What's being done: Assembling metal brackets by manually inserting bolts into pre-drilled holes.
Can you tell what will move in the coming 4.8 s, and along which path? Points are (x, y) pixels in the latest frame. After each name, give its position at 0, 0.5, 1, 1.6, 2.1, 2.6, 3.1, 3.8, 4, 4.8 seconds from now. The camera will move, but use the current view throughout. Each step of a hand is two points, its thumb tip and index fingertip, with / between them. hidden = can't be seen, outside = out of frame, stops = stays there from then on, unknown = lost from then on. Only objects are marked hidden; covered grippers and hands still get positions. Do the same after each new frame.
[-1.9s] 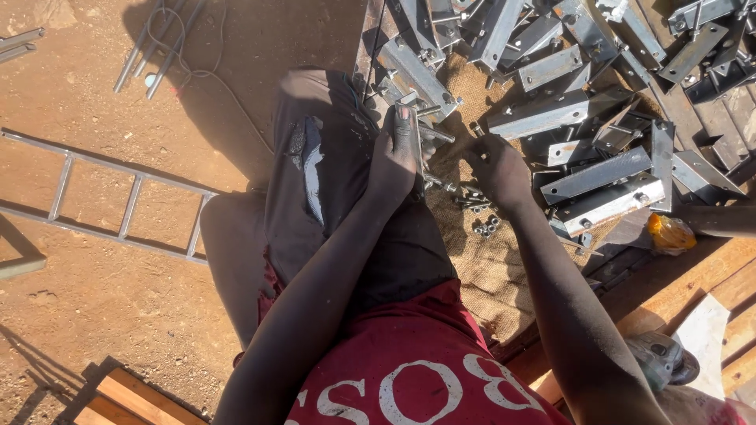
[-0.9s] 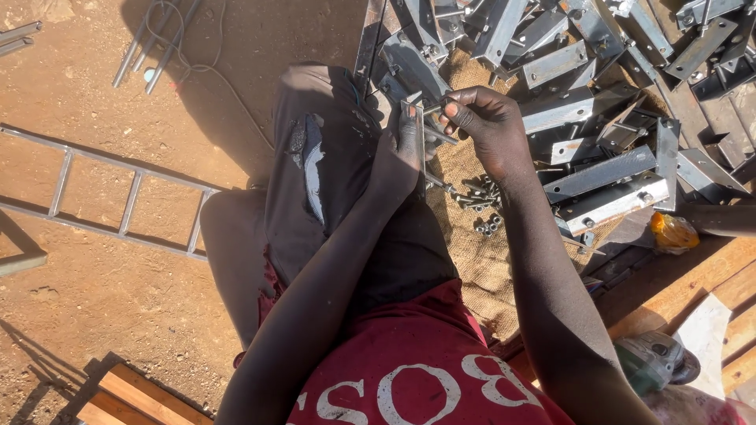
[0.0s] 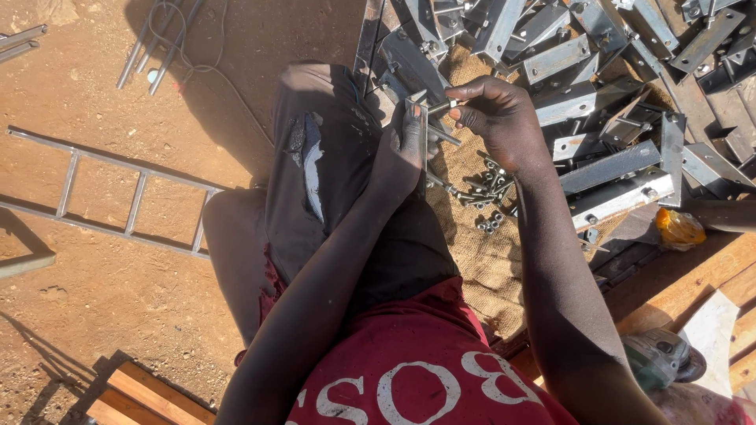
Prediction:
left hand: (415, 114)/(424, 102) (415, 110)/(431, 112) (411, 107)/(427, 108) (413, 108)/(429, 107) (415, 111)/(417, 95) (416, 109)/(431, 110) (415, 109)/(428, 105) (416, 108)/(429, 119) stops
right hand: (452, 110)/(448, 96) (449, 98)/(456, 121) (457, 96)/(441, 96) (447, 102)/(449, 112) (452, 98)/(444, 100) (456, 107)/(447, 97) (447, 116)/(444, 99) (453, 87)/(453, 125) (452, 106)/(444, 100) (447, 110)/(458, 110)

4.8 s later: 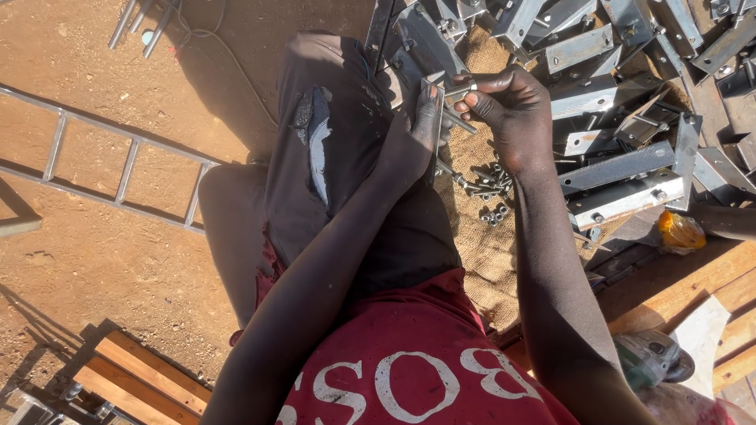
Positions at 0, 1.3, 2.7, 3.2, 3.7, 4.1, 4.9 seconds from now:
steel angle bracket with bolts: (438, 122) (438, 123) (439, 124) (442, 125) (453, 139) (446, 136) (439, 121)
left hand: (433, 90)/(447, 98) (433, 93)/(444, 84) (433, 90)/(450, 95) (437, 91)/(453, 103) (448, 110)/(441, 114) (440, 99)/(431, 111) (428, 85)/(424, 97)
right hand: (468, 94)/(480, 94) (500, 84)/(489, 67) (470, 96)/(472, 87) (468, 99)/(480, 69) (492, 102)/(497, 113) (494, 166)/(490, 162) (505, 163)/(506, 161)

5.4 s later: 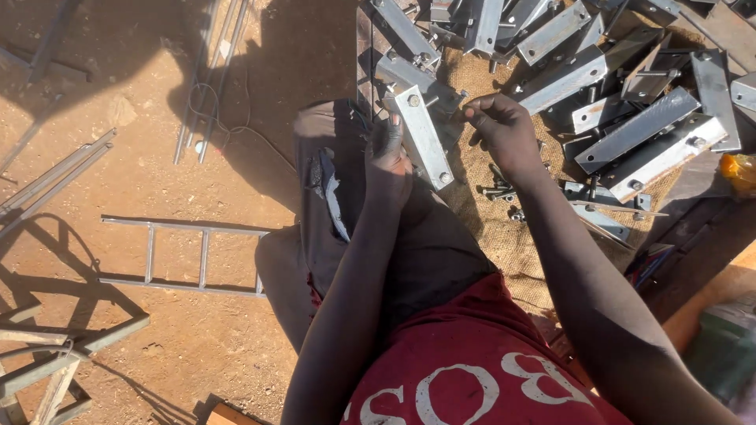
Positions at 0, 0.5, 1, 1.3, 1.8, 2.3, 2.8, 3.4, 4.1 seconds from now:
steel angle bracket with bolts: (422, 138) (427, 142) (426, 142) (431, 142) (428, 140) (427, 140) (429, 141) (428, 144) (398, 113)
small hex nut: (467, 107) (451, 103) (451, 108) (458, 107) (460, 105) (457, 105) (456, 104) (454, 108) hidden
left hand: (399, 113)/(398, 111) (412, 113)/(414, 118) (412, 109)/(414, 121) (413, 112)/(415, 122) (413, 105)/(418, 112) (412, 114)/(414, 119) (411, 114)/(414, 119) (415, 109)/(418, 113) (375, 115)/(382, 104)
right hand: (465, 112)/(466, 111) (447, 110)/(455, 108) (450, 109)/(452, 103) (458, 92)/(458, 117) (456, 106)/(451, 102) (472, 105)/(467, 87) (470, 94)/(458, 111) (449, 106)/(451, 96) (395, 147)/(410, 119)

